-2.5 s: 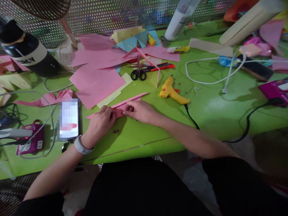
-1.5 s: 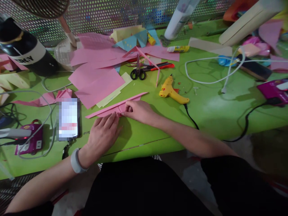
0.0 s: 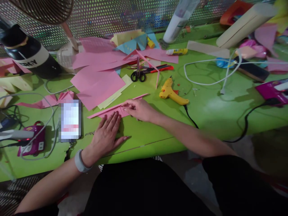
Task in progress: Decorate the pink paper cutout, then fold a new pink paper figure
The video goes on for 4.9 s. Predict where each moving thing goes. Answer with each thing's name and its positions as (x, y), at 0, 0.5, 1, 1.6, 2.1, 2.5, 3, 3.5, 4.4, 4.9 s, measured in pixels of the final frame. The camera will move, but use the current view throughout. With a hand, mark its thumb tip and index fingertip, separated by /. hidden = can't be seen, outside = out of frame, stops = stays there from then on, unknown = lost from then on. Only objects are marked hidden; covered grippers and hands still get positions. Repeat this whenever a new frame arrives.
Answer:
left hand: (128, 139)/(121, 116) (128, 139)/(121, 116) (128, 138)/(121, 116) (128, 138)/(121, 116) (128, 138)/(121, 116) (125, 139)/(121, 116) (121, 140)/(117, 118) (121, 141)/(117, 119) (124, 120)/(118, 127) (117, 121)/(108, 133)
right hand: (125, 110)/(121, 107) (125, 111)/(122, 105) (124, 115)/(127, 114) (123, 116)/(127, 114) (123, 116)/(127, 114) (123, 116)/(126, 115) (119, 119)/(126, 114) (124, 118)/(125, 114) stops

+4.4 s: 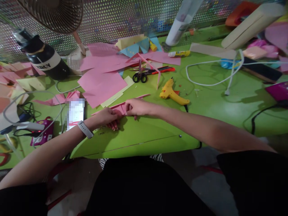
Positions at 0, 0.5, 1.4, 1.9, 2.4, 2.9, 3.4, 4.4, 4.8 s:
folded pink paper figure: (120, 109) (118, 110) (121, 107) (122, 106) (123, 108) (124, 109) (131, 102) (129, 110) (127, 106)
left hand: (125, 118)/(119, 124) (117, 118)/(109, 129) (130, 129)/(126, 110) (128, 129)/(125, 112) (117, 105)/(117, 105) (120, 105)/(121, 105) (126, 93)/(131, 85) (130, 130)/(134, 108) (131, 132)/(133, 109)
right hand: (124, 116)/(126, 113) (124, 117)/(126, 113) (129, 102)/(125, 101) (130, 105)/(127, 105) (129, 106)/(126, 104) (132, 104)/(130, 99) (134, 101)/(136, 101) (140, 131)/(130, 117) (140, 124)/(131, 116)

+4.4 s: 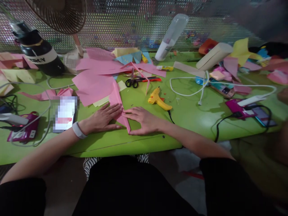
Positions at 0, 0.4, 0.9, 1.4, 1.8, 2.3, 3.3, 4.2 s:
folded pink paper figure: (121, 110) (119, 107) (120, 113) (120, 111) (119, 109) (118, 106) stops
left hand: (120, 129)/(125, 109) (121, 131)/(125, 110) (121, 136)/(126, 113) (121, 134)/(126, 113) (121, 134)/(126, 113) (120, 134)/(126, 113) (118, 140)/(124, 116) (118, 141)/(124, 117)
right hand: (129, 131)/(121, 118) (130, 123)/(122, 117) (120, 111)/(117, 97) (129, 135)/(126, 129) (128, 126)/(123, 124) (128, 124)/(125, 124) (126, 118)/(129, 120) (125, 116)/(129, 116)

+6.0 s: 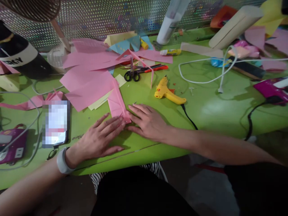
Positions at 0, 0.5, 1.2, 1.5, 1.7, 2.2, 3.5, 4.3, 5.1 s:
left hand: (122, 149)/(127, 126) (125, 149)/(129, 129) (127, 150)/(127, 125) (124, 149)/(131, 137) (123, 149)/(128, 141) (126, 147)/(130, 126) (126, 147)/(127, 125) (128, 149)/(126, 124) (126, 148)/(129, 121)
right hand: (127, 128)/(126, 113) (131, 123)/(126, 112) stops

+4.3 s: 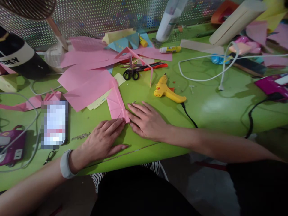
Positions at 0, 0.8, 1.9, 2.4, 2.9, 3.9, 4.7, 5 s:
left hand: (127, 149)/(126, 123) (126, 147)/(129, 120) (126, 144)/(130, 119) (127, 145)/(129, 119) stops
right hand: (130, 123)/(125, 112) (130, 123)/(125, 112) (132, 121)/(131, 119) (133, 121)/(132, 120) (132, 125)/(132, 126) (153, 48)/(149, 49) (138, 66)/(138, 63) (141, 58)/(138, 54)

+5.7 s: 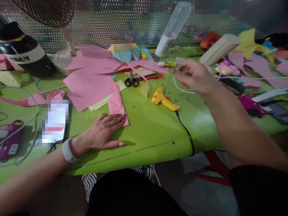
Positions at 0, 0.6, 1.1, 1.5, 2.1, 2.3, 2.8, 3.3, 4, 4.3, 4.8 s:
dark metal tweezers: (144, 86) (147, 112) (147, 120) (145, 121) (144, 120) (144, 119) (146, 118) (146, 119) (146, 118) (144, 119) (142, 120)

